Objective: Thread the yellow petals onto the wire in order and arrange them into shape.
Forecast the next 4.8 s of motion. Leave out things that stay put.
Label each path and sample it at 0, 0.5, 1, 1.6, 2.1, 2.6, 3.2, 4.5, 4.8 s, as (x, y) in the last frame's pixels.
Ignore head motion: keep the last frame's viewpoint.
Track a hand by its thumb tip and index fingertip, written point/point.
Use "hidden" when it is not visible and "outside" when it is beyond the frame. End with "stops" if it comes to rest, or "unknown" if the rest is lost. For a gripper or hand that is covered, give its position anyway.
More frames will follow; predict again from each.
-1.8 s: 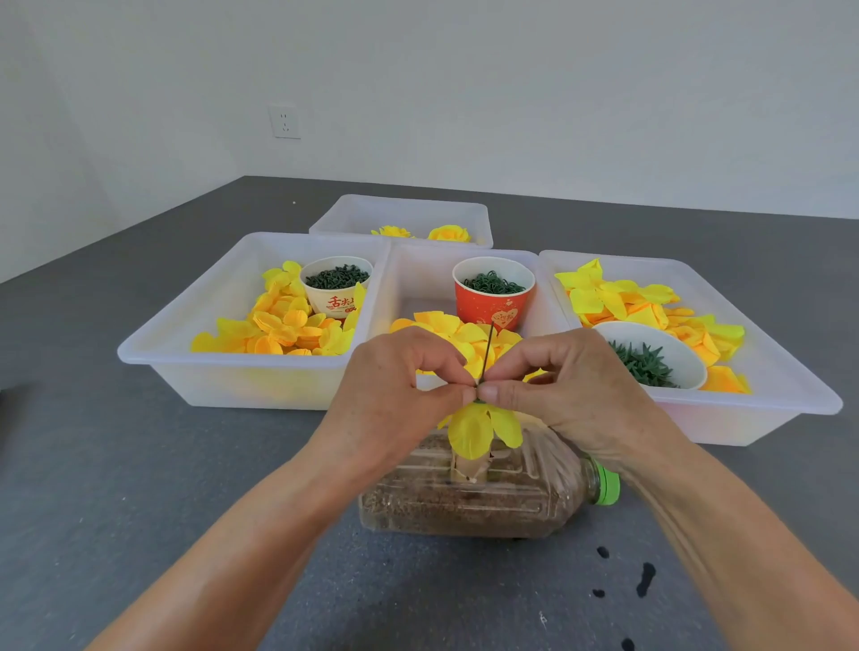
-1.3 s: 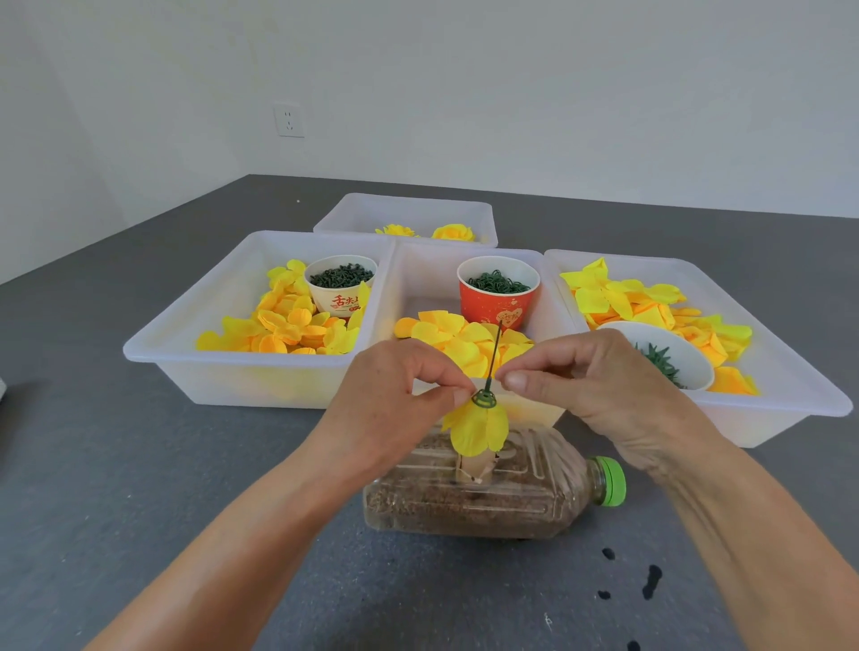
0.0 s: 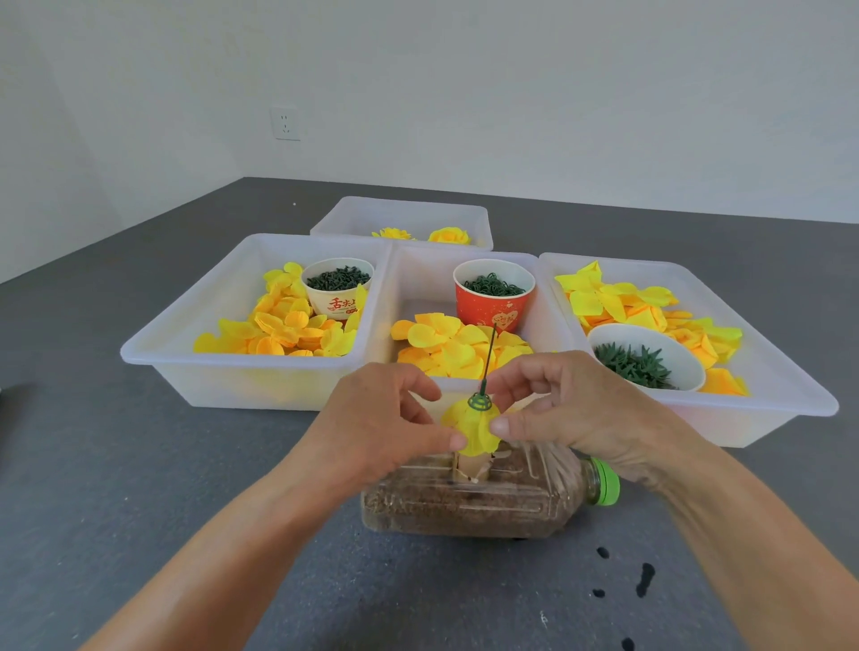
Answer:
yellow rounded four-lobed petal layer: hidden hidden hidden hidden hidden (475, 332) (483, 288) (517, 255) (521, 266)
left hand: (467, 444)/(446, 398) (461, 451)/(450, 401) (445, 422)/(447, 394) (466, 431)/(455, 398) (430, 416)/(462, 389) (407, 337)/(433, 324) (451, 303)/(411, 258) (486, 237)/(492, 232) (470, 228)/(489, 237)
right hand: (484, 433)/(481, 401) (510, 448)/(490, 398) (468, 402)/(468, 396) (468, 405)/(483, 409) (495, 376)/(491, 364) (484, 343)/(458, 326) (490, 303)/(488, 312) (523, 262)/(514, 247) (528, 274)/(524, 266)

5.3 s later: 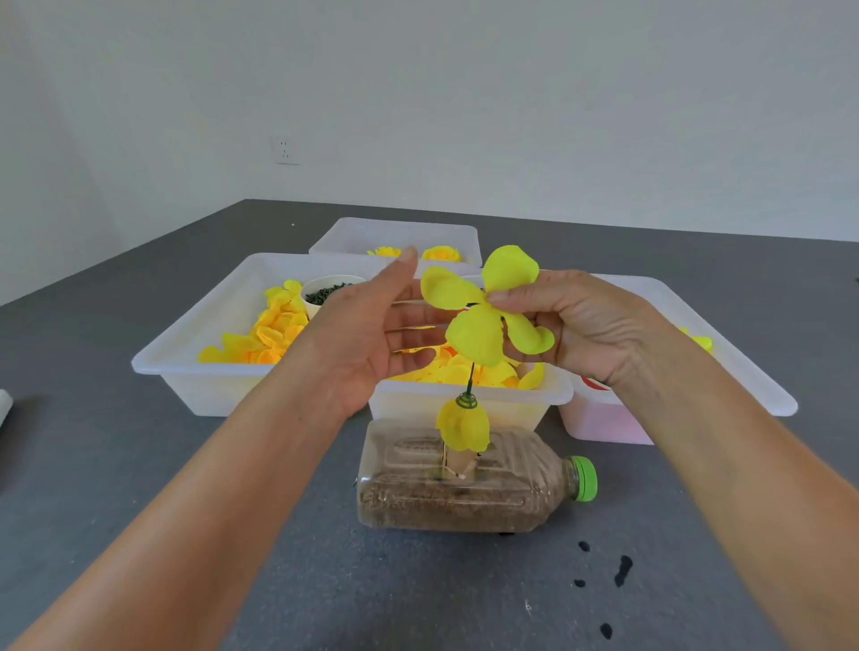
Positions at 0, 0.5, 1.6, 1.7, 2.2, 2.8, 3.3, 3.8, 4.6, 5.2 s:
yellow rounded four-lobed petal layer: (486, 303) (477, 322) (473, 364) (473, 369) (470, 379) (467, 398) (467, 401) (466, 407) (471, 419) (467, 416)
left hand: (426, 256)/(448, 293) (465, 325)/(463, 306) (464, 356)/(462, 347) (462, 364)/(458, 351) (458, 377)/(454, 362) (464, 394)/(455, 371) (462, 399)/(458, 378) (454, 394)/(448, 374) (462, 400)/(464, 389) (462, 380)/(468, 376)
right hand: (492, 306)/(468, 292) (472, 320)/(459, 313) (470, 358)/(457, 346) (470, 363)/(453, 353) (466, 374)/(453, 366) (466, 395)/(453, 383) (466, 399)/(451, 384) (467, 389)/(462, 356) (459, 403)/(466, 394) (488, 355)/(488, 346)

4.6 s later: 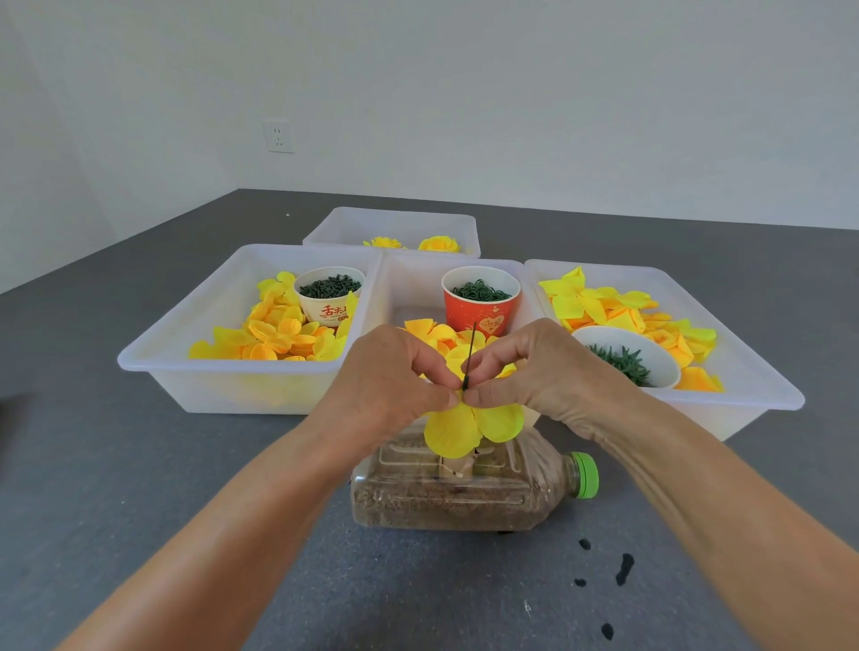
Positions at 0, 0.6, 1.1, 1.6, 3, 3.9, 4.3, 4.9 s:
yellow rounded four-lobed petal layer: hidden hidden hidden hidden (478, 266) (502, 235) (486, 294) (478, 327)
left hand: (459, 397)/(461, 386) (460, 376)/(466, 372) (449, 347)/(451, 347) (436, 343)/(441, 343) (458, 272)/(464, 262) (480, 231)/(485, 215) (467, 285)/(462, 267) (455, 321)/(458, 307)
right hand: (456, 400)/(463, 391) (486, 350)/(486, 340) (456, 353)/(456, 340) (453, 369)/(455, 360) (475, 271)/(477, 259) (509, 242)/(500, 244) (491, 303)/(474, 298) (477, 325)/(465, 320)

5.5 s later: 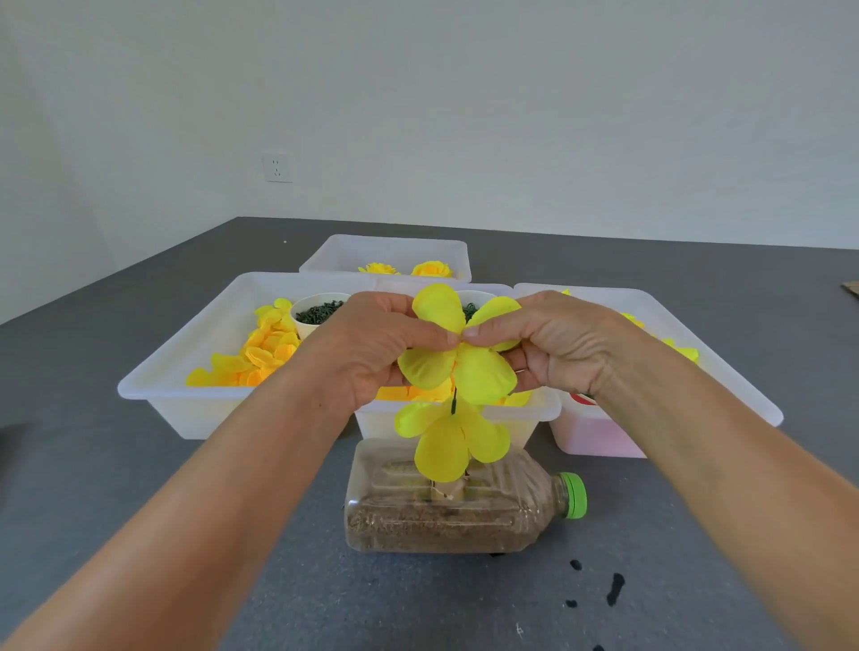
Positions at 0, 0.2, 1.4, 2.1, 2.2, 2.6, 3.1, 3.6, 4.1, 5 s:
left hand: (457, 343)/(457, 323) (457, 348)/(457, 333) (463, 357)/(471, 343) (457, 343)/(462, 340) (441, 342)/(453, 345) (453, 383)/(452, 371) (459, 389)/(458, 382) (446, 391)/(450, 380) (431, 337)/(454, 352) (459, 352)/(462, 350)

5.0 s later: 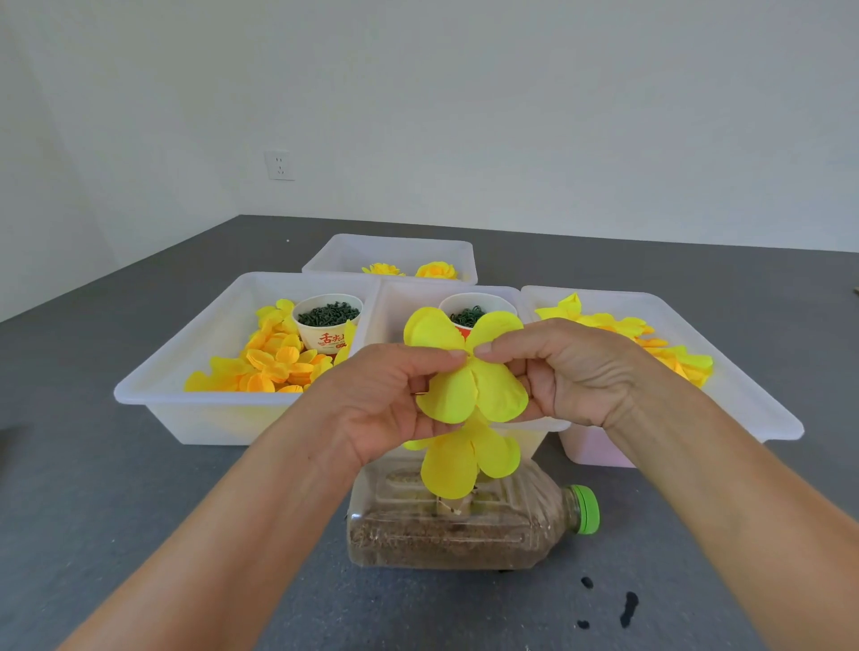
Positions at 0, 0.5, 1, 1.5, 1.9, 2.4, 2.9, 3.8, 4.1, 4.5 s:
yellow rounded four-lobed petal layer: (468, 362) (470, 371) (469, 371) (467, 380) (467, 391) (470, 401) (470, 413) (467, 427) stops
left hand: (469, 361)/(472, 359) (474, 363)/(475, 357) (470, 358)/(474, 361) (465, 370)/(465, 370) (461, 384)/(455, 379) (462, 407)/(455, 396) (455, 406)/(446, 395) (455, 420)/(440, 407) (454, 425)/(440, 412) (454, 430)/(435, 419)
right hand: (473, 361)/(451, 358) (468, 363)/(465, 358) (466, 364)/(462, 362) (465, 376)/(460, 377) (464, 387)/(458, 386) (461, 387)/(451, 373) (461, 403)/(461, 388) (461, 419)/(456, 398) stops

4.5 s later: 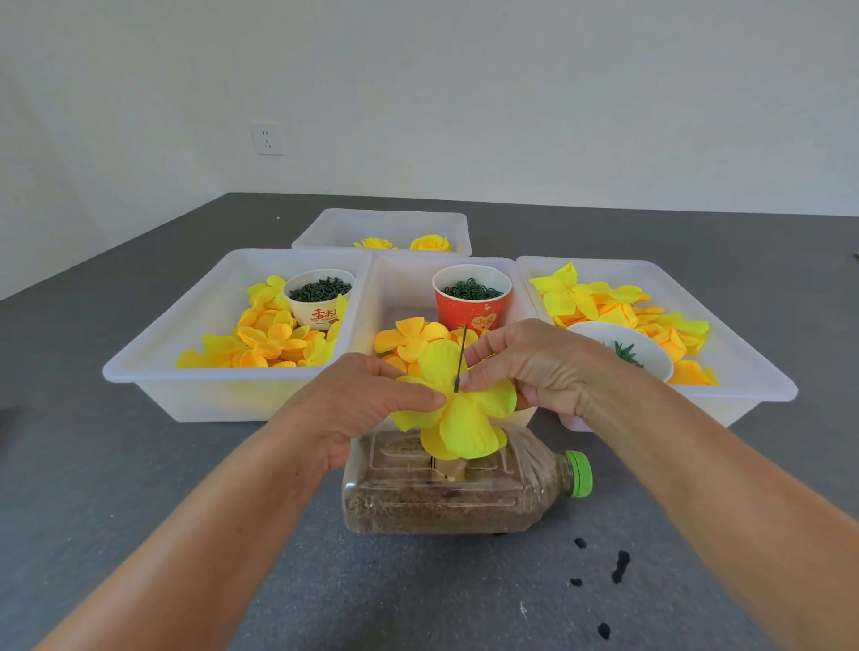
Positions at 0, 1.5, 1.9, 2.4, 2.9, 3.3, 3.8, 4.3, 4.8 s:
yellow rounded four-lobed petal layer: (458, 397) (460, 417) (462, 418) (459, 422) (458, 420) (451, 413) stops
yellow pointed petal layer: hidden hidden hidden hidden hidden hidden hidden (585, 296) (601, 253)
left hand: (446, 398)/(427, 389) (454, 391)/(461, 391) (456, 393)/(460, 395) (455, 398)/(457, 400) (458, 400)/(459, 394) (419, 377)/(470, 367) (421, 332)/(465, 330) (440, 323)/(471, 321) (440, 322)/(466, 322)
right hand: (453, 394)/(446, 373) (453, 401)/(449, 390) (457, 404)/(453, 393) (457, 403)/(456, 392) (492, 336)/(492, 326) (572, 325)/(558, 283) (594, 306)/(584, 291) (621, 298)/(598, 273) (591, 282)/(610, 280)

